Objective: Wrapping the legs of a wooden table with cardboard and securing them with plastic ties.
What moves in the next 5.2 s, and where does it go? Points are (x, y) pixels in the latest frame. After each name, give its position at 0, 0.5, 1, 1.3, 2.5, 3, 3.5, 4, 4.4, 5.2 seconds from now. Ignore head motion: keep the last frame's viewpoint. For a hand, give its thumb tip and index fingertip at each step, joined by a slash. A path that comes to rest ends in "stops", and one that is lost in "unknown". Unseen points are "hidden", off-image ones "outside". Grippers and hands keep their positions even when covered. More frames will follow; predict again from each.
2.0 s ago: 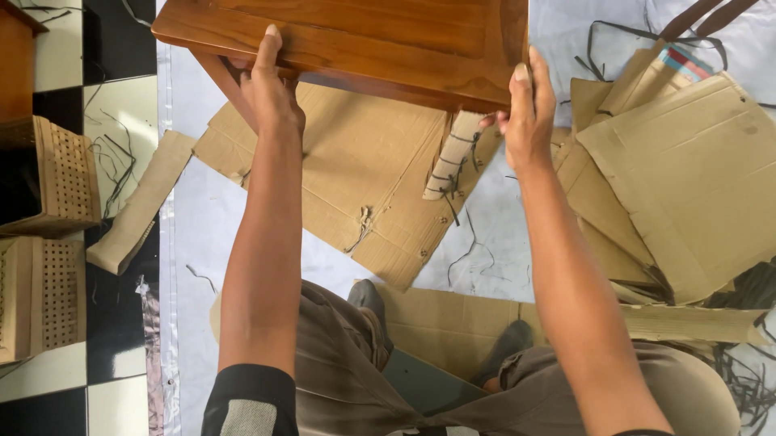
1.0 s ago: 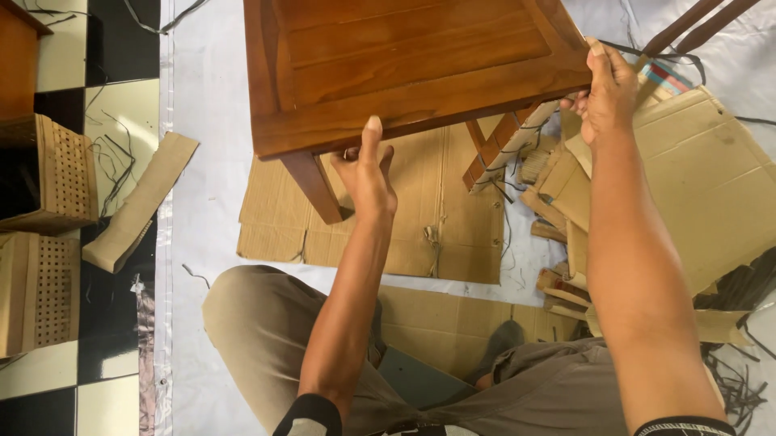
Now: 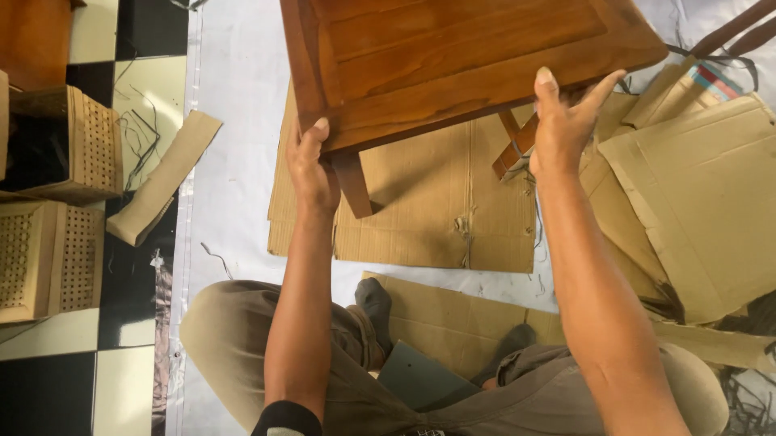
wooden table: (461, 61) (450, 42) (441, 57) (423, 77) (407, 71) stops
large flat cardboard sheet: (406, 188) (414, 163) (408, 177) (401, 191) (403, 172) stops
folded cardboard strip: hidden hidden hidden hidden (703, 323) (689, 314) (624, 233) (449, 228) (403, 210) (409, 211)
left hand: (320, 130)/(326, 111) (353, 90)/(350, 70) (406, 146)/(385, 122) (427, 183)/(395, 164) (485, 286)/(486, 283) (494, 275)/(498, 273) (487, 219)/(492, 212) (444, 246)/(451, 235) (395, 226)/(404, 215) (413, 261)/(414, 262)
right hand: (543, 77)/(621, 78) (560, 28)/(630, 14) (585, 32)/outside (586, 41)/(624, 1) (607, 287)/(618, 292) (615, 292)/(636, 308) (504, 257)/(506, 248) (452, 257)/(453, 250) (412, 243)/(421, 221) (426, 253)/(444, 231)

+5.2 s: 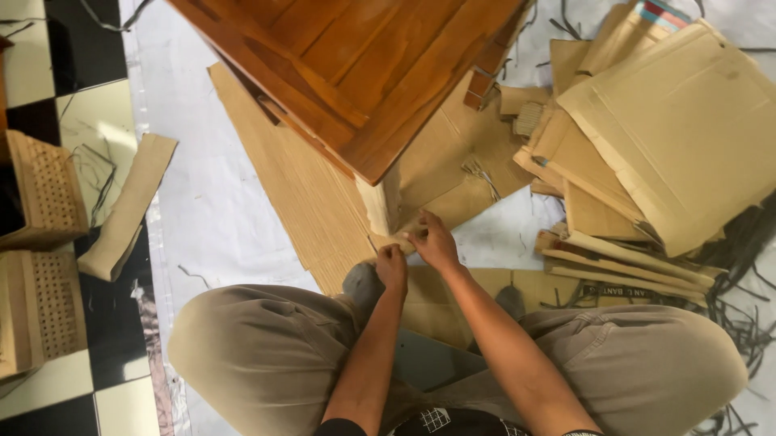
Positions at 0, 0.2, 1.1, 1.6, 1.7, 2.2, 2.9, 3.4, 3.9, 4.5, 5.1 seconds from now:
folded cardboard strip: (381, 203) (381, 203) (381, 203) (381, 203) (381, 203) (381, 203) (381, 203) (382, 182) (380, 183) (377, 199) (372, 199)
black plastic tie: hidden hidden (577, 296) (544, 288) (550, 271) (474, 221) (440, 177) (418, 163) (406, 174) (406, 213) (417, 224)
left hand: (396, 246)/(397, 247) (432, 246)/(435, 245) (492, 283)/(493, 281) (498, 276)/(503, 275) (505, 268)/(509, 266) (475, 229)/(480, 230) (406, 206)/(360, 196) (404, 178)/(355, 155) (402, 181)/(373, 157) (346, 163)/(361, 145) (355, 147)/(362, 140)
right hand: (407, 236)/(421, 211) (445, 240)/(449, 229) (566, 305)/(578, 299) (564, 290)/(574, 283) (547, 274)/(553, 265) (475, 265)/(477, 246) (434, 187)/(441, 178) (422, 172)/(424, 168) (396, 178)/(393, 167) (367, 193)/(380, 161) (364, 198)/(373, 159)

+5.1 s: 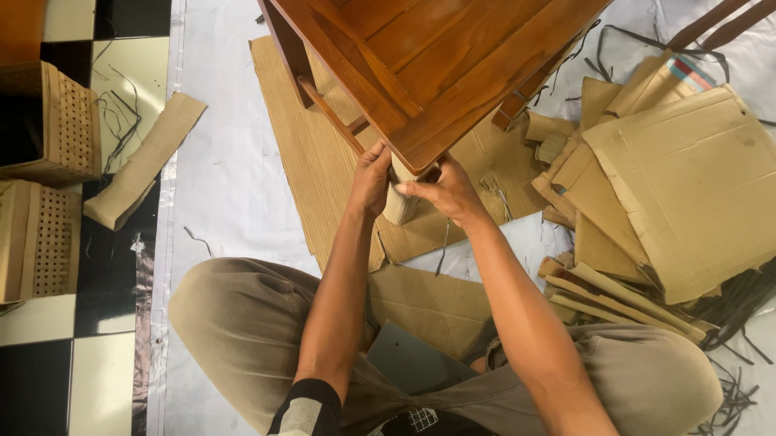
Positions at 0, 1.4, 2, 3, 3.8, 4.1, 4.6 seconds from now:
black plastic tie: (443, 224) (413, 187) (415, 183) (413, 188) (414, 185) stops
left hand: (395, 140)/(402, 135) (408, 178)/(402, 171) (413, 185)/(408, 178) (418, 204)/(417, 199) (403, 193)/(407, 198) (410, 194)/(409, 202) (396, 179)/(405, 181)
right hand: (397, 191)/(411, 154) (409, 182)/(430, 155) (428, 184)/(429, 181) (417, 192)/(423, 190) (422, 200)/(420, 193) (424, 198)/(412, 189) (416, 194)/(413, 188)

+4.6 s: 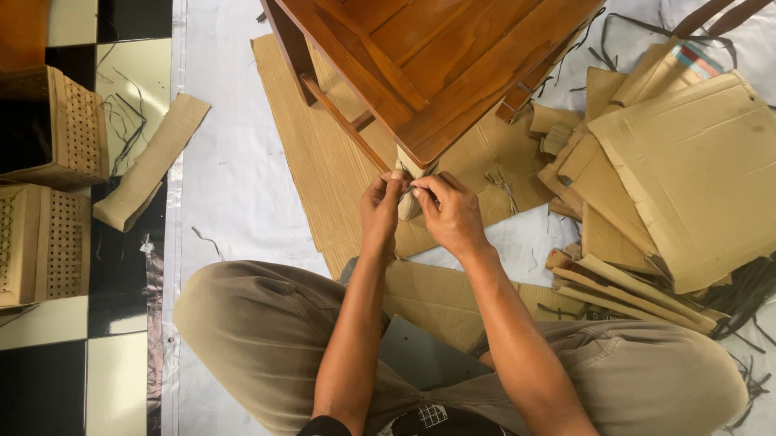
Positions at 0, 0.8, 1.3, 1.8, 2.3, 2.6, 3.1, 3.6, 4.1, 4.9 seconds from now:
left hand: (396, 175)/(405, 177) (400, 179)/(405, 176) (415, 191)/(410, 182) (405, 198)/(401, 208) (382, 170)/(390, 176) (382, 177)/(392, 182) (375, 161)/(383, 168) (392, 178)/(398, 190) (408, 183)/(414, 193) (411, 179)/(419, 176)
right hand: (416, 190)/(413, 185) (417, 186)/(413, 183) (419, 195)/(413, 188) (423, 199)/(418, 189) (442, 186)/(439, 180) (438, 177)/(437, 173) (437, 178)/(438, 175) (425, 188)/(422, 179) (415, 183)/(411, 178) (418, 187)/(417, 183)

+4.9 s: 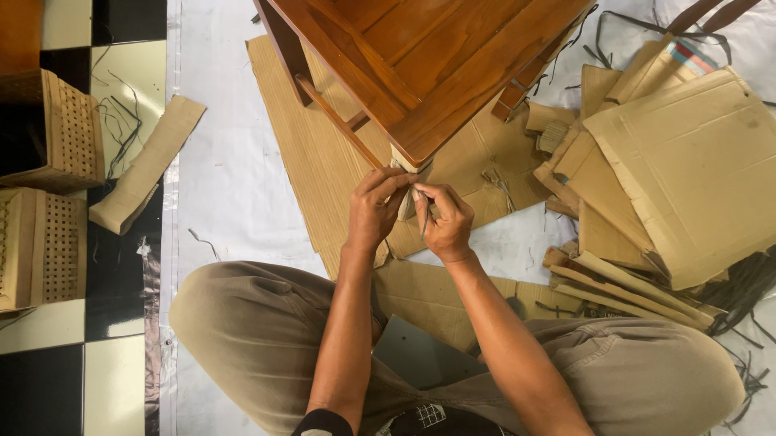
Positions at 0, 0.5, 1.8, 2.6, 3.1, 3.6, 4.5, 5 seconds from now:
left hand: (409, 182)/(417, 179) (410, 183)/(417, 180) (410, 186)/(408, 178) (396, 173)/(400, 173) (399, 167)/(400, 168) (420, 172)/(416, 171) (481, 259)/(482, 260) (495, 287)/(494, 286)
right hand: (416, 190)/(415, 186) (421, 189)/(419, 184) (419, 192)/(413, 183) (416, 187)/(417, 182) (421, 190)/(420, 189) (419, 195)/(420, 194) (521, 262)/(522, 261) (572, 321)/(588, 319)

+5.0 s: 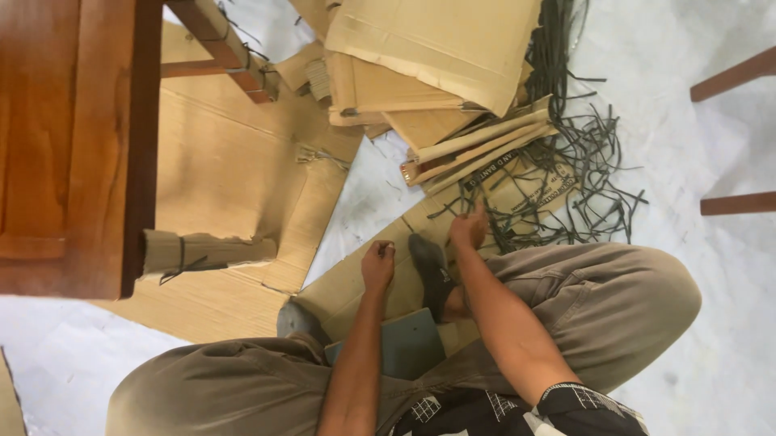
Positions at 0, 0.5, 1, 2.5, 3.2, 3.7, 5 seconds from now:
black plastic tie: (467, 203) (435, 217) (391, 229) (368, 230) (357, 222) (309, 234) (208, 236)
left hand: (389, 247)/(390, 245) (389, 247)/(390, 245) (383, 239)/(382, 235) (377, 224)/(377, 231) (346, 216)/(348, 225) (301, 235)/(308, 241) (173, 272)/(174, 255)
right hand: (467, 214)/(477, 201) (433, 217)/(436, 215) (381, 259)/(384, 257) (397, 236)/(397, 232) (397, 203)/(392, 196) (329, 237)/(329, 237) (208, 233)/(209, 229)

